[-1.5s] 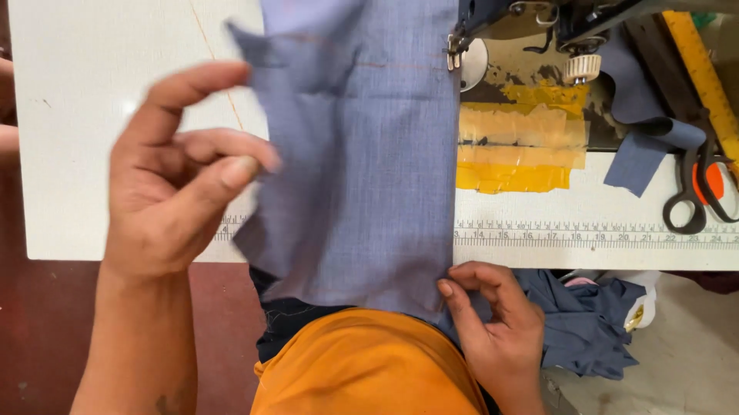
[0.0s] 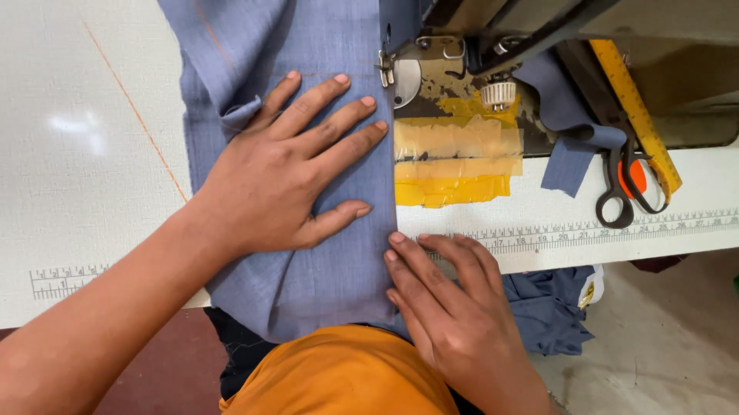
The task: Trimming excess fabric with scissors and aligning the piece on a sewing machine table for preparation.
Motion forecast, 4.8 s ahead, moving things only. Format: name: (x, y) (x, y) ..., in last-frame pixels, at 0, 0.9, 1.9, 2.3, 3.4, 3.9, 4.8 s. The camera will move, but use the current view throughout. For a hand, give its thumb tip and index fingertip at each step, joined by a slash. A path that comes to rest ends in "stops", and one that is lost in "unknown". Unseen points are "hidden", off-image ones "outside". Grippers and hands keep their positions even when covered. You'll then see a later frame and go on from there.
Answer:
large blue fabric piece: (300, 156) (295, 154) (294, 148) (292, 133) (297, 110) (295, 96) (290, 74)
left hand: (370, 208)/(382, 126) (376, 238)/(404, 177) (388, 360)/(396, 238) (365, 286)/(395, 208) (378, 272)/(401, 204) (369, 241)/(398, 189) (386, 172)/(383, 147)
right hand: (391, 288)/(386, 257) (411, 297)/(390, 274) (387, 310)/(385, 300) (389, 293)/(382, 282) (405, 269)/(395, 244) (404, 243)/(394, 215) (415, 167)/(397, 163)

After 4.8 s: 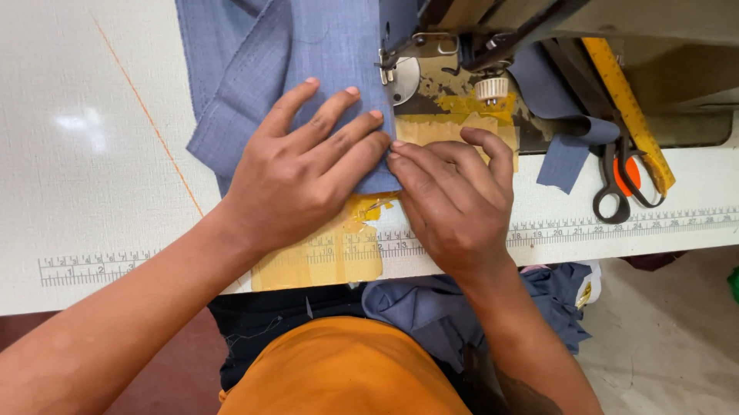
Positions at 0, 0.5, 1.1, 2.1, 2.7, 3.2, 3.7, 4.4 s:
large blue fabric piece: (291, 71) (294, 76) (288, 55) (270, 20) outside outside (164, 45) (149, 46)
left hand: (382, 166)/(379, 143) (368, 186)/(375, 171) (349, 168)/(373, 148) (324, 104)/(362, 80) (335, 94)/(358, 14) (302, 58)/outside (345, 171)/(327, 86) (387, 149)/(352, 63)
right hand: (410, 162)/(393, 158) (389, 196)/(386, 179) (406, 188)/(384, 155) unknown

